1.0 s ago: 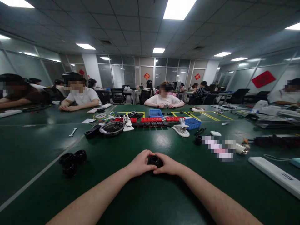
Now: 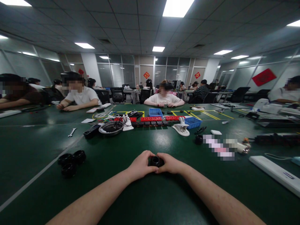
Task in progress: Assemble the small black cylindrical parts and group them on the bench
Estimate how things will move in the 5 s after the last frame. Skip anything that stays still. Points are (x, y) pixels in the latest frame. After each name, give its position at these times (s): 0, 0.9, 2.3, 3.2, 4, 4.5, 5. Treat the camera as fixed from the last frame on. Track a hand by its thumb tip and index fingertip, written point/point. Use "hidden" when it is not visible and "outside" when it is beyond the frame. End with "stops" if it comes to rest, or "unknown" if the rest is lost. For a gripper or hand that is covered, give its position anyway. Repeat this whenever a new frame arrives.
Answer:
left hand: (158, 170)/(155, 159) (155, 164)/(155, 154) (155, 166)/(156, 157) (156, 164)/(153, 156) (154, 167)/(155, 157) (156, 164)/(152, 156) (155, 168)/(154, 158)
right hand: (156, 174)/(157, 164) (157, 169)/(152, 160) (158, 171)/(154, 164) (152, 167)/(157, 160) (158, 170)/(155, 164) (152, 166)/(158, 161) (158, 171)/(155, 165)

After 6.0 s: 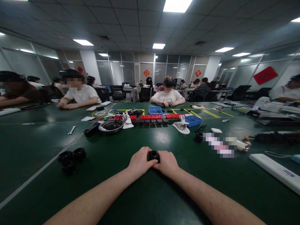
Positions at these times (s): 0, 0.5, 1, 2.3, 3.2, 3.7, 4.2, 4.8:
right hand: (152, 163)/(157, 158) (157, 169)/(155, 162) (153, 168)/(157, 160) (157, 171)/(157, 161) (157, 169)/(155, 162) (157, 169)/(158, 161) (153, 167)/(154, 157) (159, 170)/(156, 164)

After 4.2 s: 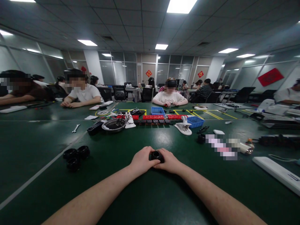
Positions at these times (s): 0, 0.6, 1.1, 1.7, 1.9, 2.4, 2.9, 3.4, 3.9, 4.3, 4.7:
right hand: (155, 167)/(156, 156) (161, 170)/(158, 163) (154, 166)/(160, 160) (161, 168)/(156, 161) (161, 169)/(157, 162) (155, 167)/(160, 160) (159, 171)/(154, 159) (160, 169)/(157, 163) (155, 166)/(160, 160) (158, 169)/(156, 161) (159, 169)/(156, 162)

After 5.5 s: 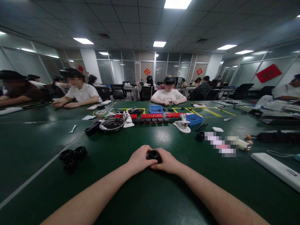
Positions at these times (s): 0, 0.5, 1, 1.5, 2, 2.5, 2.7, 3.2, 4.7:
black cylindrical threaded body: (153, 154) (154, 155) (155, 155) (154, 155) (153, 155) (150, 152) (150, 151) (155, 160) (193, 138)
black ring nut: (157, 157) (158, 158) (159, 157) (158, 157) (156, 156) (165, 147) (164, 150) stops
left hand: (157, 161)/(153, 154) (155, 164)/(156, 154) (156, 164)/(155, 154) (158, 161)/(152, 150) (157, 164)/(154, 156) (154, 158)/(152, 152) (154, 157)/(151, 151) (158, 170)/(152, 161) (164, 174)/(159, 170)
right hand: (153, 167)/(153, 155) (158, 167)/(153, 159) (156, 167)/(157, 159) (155, 169)/(157, 153) (152, 162)/(152, 151) (162, 150)/(165, 142) (161, 158)/(161, 141) (160, 169)/(162, 163) (189, 139)/(194, 141)

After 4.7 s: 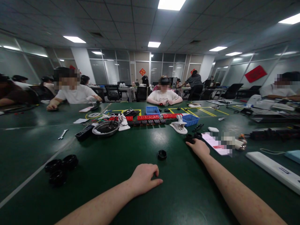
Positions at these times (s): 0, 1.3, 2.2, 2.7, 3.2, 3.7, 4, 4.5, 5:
black ring nut: (162, 154) (193, 139) (191, 136) stops
black cylindrical part with ring: (53, 166) (53, 166) (53, 166) (53, 166) (53, 166) (50, 166) (63, 154) (113, 146) (146, 161)
left hand: (163, 181)/(158, 177) (162, 180)/(158, 177) (162, 180)/(158, 177) (161, 181)/(157, 177) (78, 141)/(73, 141) (53, 165)/(55, 159) (66, 154)/(62, 151) (115, 150)/(114, 143) (144, 167)/(150, 157)
right hand: (187, 141)/(191, 142) (191, 144)/(190, 137) (189, 138)/(189, 133) (165, 152)/(169, 158) (164, 155)/(167, 159) (164, 155)/(168, 159) (164, 154)/(168, 159) (164, 154)/(168, 159) (152, 172)/(146, 160)

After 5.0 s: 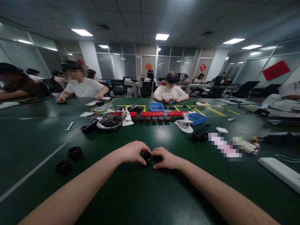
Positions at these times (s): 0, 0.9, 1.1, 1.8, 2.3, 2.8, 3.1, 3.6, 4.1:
left hand: (146, 164)/(152, 155) (155, 162)/(148, 154) (154, 162)/(148, 153) (150, 164)/(156, 152) (154, 160)/(150, 153) (153, 166)/(156, 155) (153, 166)/(157, 155) (155, 161)/(151, 153) (154, 167)/(156, 156)
right hand: (154, 170)/(148, 157) (150, 167)/(155, 159) (148, 167)/(152, 155) (153, 167)/(149, 157) (149, 165)/(156, 158) (156, 169)/(150, 157) (157, 169)/(150, 158) (149, 165)/(155, 157) (157, 170)/(151, 158)

